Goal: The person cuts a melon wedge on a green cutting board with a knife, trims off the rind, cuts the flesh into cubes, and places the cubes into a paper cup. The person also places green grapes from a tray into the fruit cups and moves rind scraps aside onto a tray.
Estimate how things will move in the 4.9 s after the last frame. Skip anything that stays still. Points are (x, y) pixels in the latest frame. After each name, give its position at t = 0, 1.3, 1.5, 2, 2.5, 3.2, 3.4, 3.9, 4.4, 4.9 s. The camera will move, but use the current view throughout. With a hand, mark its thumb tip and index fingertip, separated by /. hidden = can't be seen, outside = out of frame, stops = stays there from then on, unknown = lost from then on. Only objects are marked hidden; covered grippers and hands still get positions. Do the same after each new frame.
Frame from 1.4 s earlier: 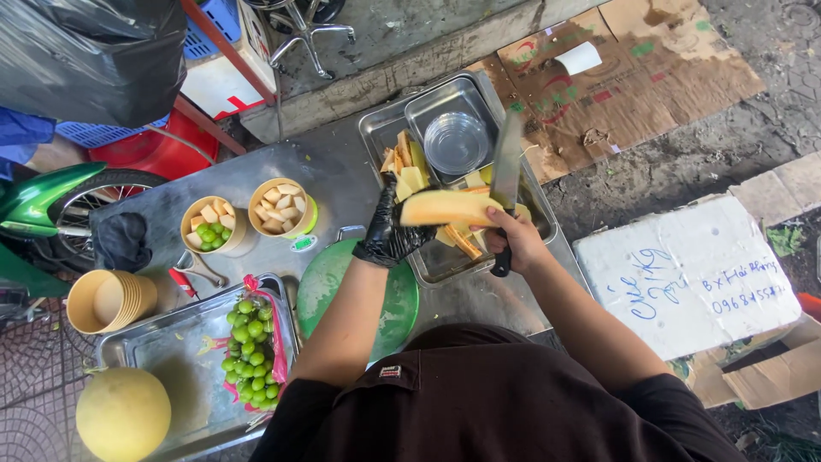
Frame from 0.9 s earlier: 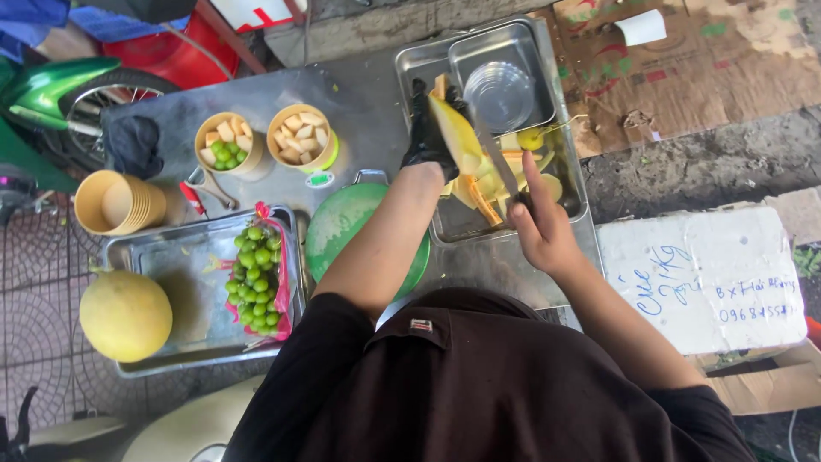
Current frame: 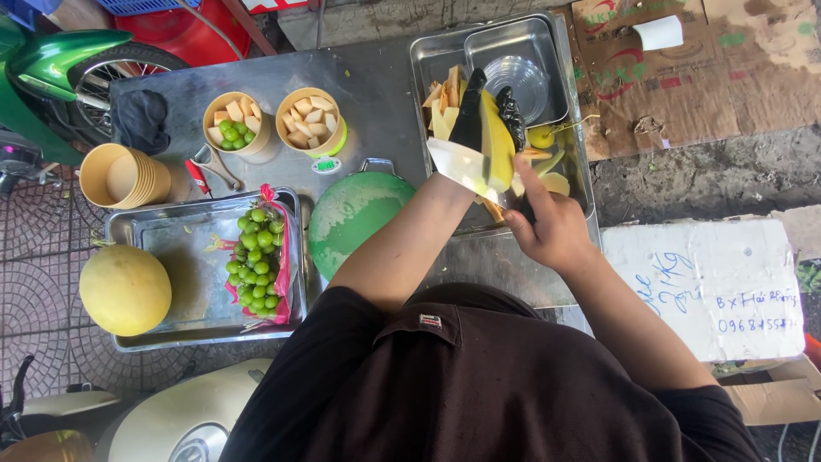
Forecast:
black-handled kitchen knife: (475, 173) (463, 177) (458, 164) (455, 158) (462, 153) (479, 133) (479, 126) (511, 162) (466, 201) (456, 195)
melon wedge: (495, 141) (489, 161) (481, 163) (477, 169) (478, 172) (473, 185) (472, 190) (459, 206) (448, 185) (461, 184)
wide yellow melon rind strip: hidden hidden hidden hidden hidden (488, 183) (488, 188) (554, 146) (508, 182) (508, 182)
left hand: (481, 73)/(502, 91) (485, 90)/(495, 80) (485, 97)/(498, 83) (483, 95)/(495, 84) (468, 102)/(496, 91) (477, 134)/(501, 130) (481, 142)/(504, 139) (472, 173)/(491, 172) (444, 145)/(458, 153) (463, 146)/(474, 156)
right hand: (505, 210)/(518, 163) (495, 221)/(511, 162) (490, 213)/(504, 165) (487, 207)/(497, 155) (490, 200)/(505, 146) (502, 187)/(512, 143) (505, 179)/(513, 138) (527, 167)/(527, 201) (491, 230)/(499, 191) (487, 232)/(488, 188)

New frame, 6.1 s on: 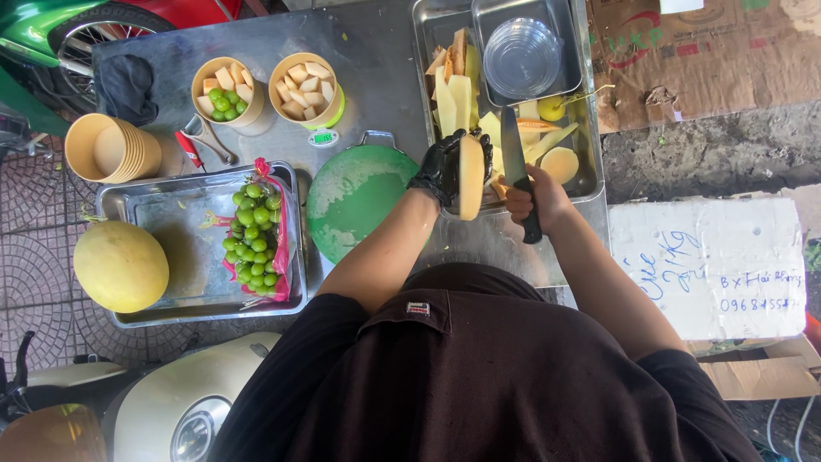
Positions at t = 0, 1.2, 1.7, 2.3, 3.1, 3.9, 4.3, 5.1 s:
black-handled kitchen knife: (516, 167) (467, 141) (526, 161) (506, 176) (390, 210) (377, 212) (361, 210) (399, 260)
melon wedge: (471, 176) (474, 196) (456, 190) (388, 188) (386, 198) (383, 205) (383, 206) (372, 224)
thin pale melon trimming: hidden (489, 174) (552, 141) (541, 145) (528, 149) stops
handful of melon cubes: hidden hidden hidden hidden hidden hidden (366, 202) (402, 196)
left hand: (461, 131)/(481, 134) (479, 143)/(495, 151) (463, 150)/(483, 166) (376, 216)/(380, 171) (356, 220)/(353, 198) (345, 229)/(345, 212) (346, 229)/(346, 211) (399, 212)/(395, 180)
right hand: (524, 166)/(511, 187) (497, 175)/(497, 133) (534, 157)/(531, 171) (513, 182)/(515, 197) (411, 253)/(404, 218) (398, 250)/(391, 216) (386, 255)/(378, 219) (401, 282)/(413, 248)

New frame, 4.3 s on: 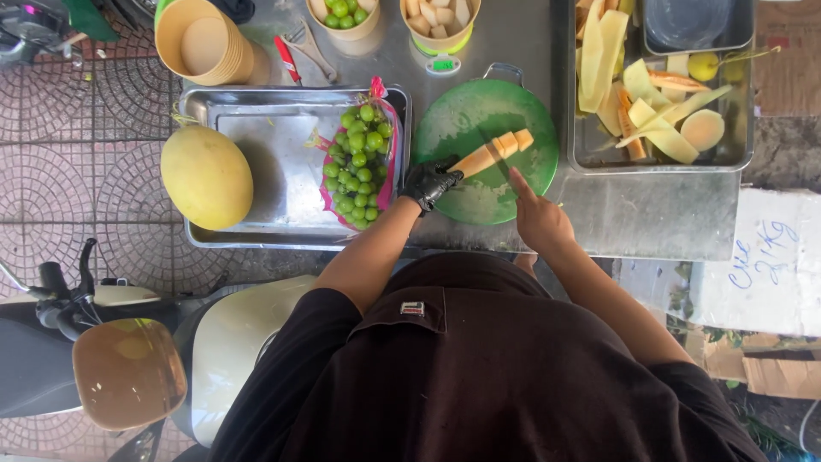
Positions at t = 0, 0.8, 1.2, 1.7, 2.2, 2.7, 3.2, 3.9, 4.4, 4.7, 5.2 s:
black-handled kitchen knife: (496, 154) (520, 213) (509, 161) (567, 202) (606, 222) (632, 219) (548, 182) (500, 157) (511, 166) (531, 167) (481, 62)
melon wedge: (485, 157) (469, 175) (462, 184) (462, 184) (462, 184) (462, 184) (485, 163) (473, 155) (467, 159) (489, 153) (480, 176)
handful of melon cubes: (504, 146) (512, 149) (485, 88) (448, 22) (448, 22) (448, 22) hidden hidden hidden hidden hidden
melon cube: hidden hidden hidden hidden hidden hidden hidden hidden (487, 149) (480, 144) (469, 135)
left hand: (459, 174)/(454, 156) (514, 164)/(517, 129) (496, 95)/(494, 69) (477, 70)/(489, 52) (510, 141)/(517, 141) (476, 129)/(477, 98) (498, 176)/(492, 139) (465, 170)/(457, 153) (466, 169)/(455, 153) (493, 168)/(495, 129) (477, 141)/(472, 127)
right hand: (516, 204)/(515, 167) (524, 235)/(535, 203) (512, 180)/(521, 142) (562, 225)/(576, 188) (606, 256)/(619, 216) (636, 252)/(650, 212) (568, 222)/(566, 184) (526, 203)/(519, 166) (534, 210)/(528, 175) (552, 212)/(549, 175) (502, 101)/(500, 55)

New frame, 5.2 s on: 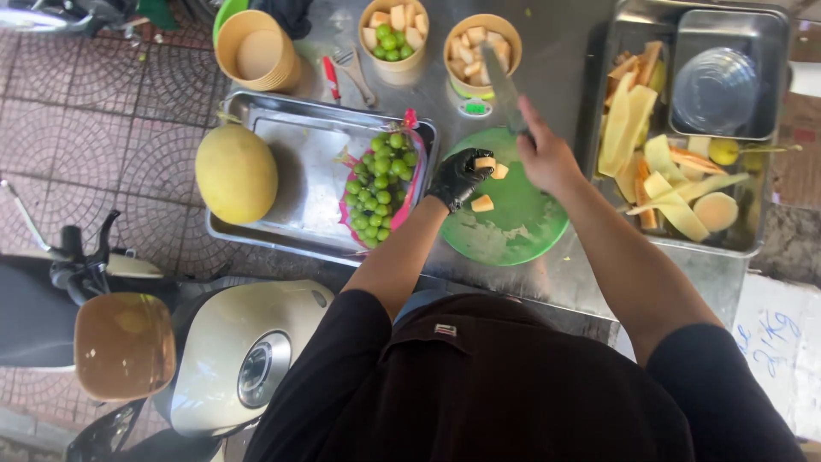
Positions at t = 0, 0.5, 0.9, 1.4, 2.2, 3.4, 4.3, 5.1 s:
black-handled kitchen knife: (505, 96) (563, 169) (627, 240) (648, 265) (627, 260) (528, 191) (515, 171) (515, 171)
melon cube: (499, 171) (512, 161) (533, 135) outside hidden hidden hidden hidden
bunch of green grapes: (380, 186) (380, 186) (380, 186) (380, 186) (380, 186) (380, 186) (380, 186) (400, 191)
left hand: (490, 170)/(489, 156) (507, 179)/(517, 170) (509, 169)/(520, 156) (490, 22)/(487, 9) (485, 47)/(487, 33) (340, 169)/(335, 156) (421, 156)/(408, 144) (404, 146)/(404, 151)
right hand: (519, 135)/(524, 93) (565, 204)/(580, 164) (617, 278)/(645, 246) (630, 302)/(665, 269) (609, 300)/(644, 274) (551, 237)/(539, 208) (450, 214)/(448, 186) (424, 144)/(420, 133)

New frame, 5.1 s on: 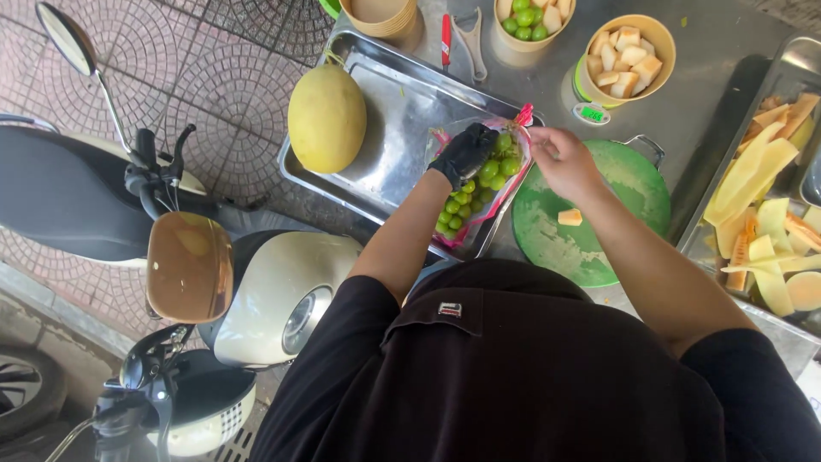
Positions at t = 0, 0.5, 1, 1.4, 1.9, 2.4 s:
bunch of green grapes: (477, 184) (474, 187) (467, 170) (472, 164) (476, 174) (471, 176)
single green grape: hidden hidden (507, 158) (520, 153) (517, 165) (546, 137)
left hand: (492, 137)/(490, 142) (491, 133)/(497, 135) (454, 118)/(476, 119) (455, 133)/(472, 132) (506, 146)/(494, 125) (486, 134)/(483, 126)
right hand: (531, 148)/(528, 134) (496, 175)/(494, 140) (501, 166)/(505, 148) (528, 154)/(517, 146) (521, 167)/(511, 159) (552, 137)/(539, 129)

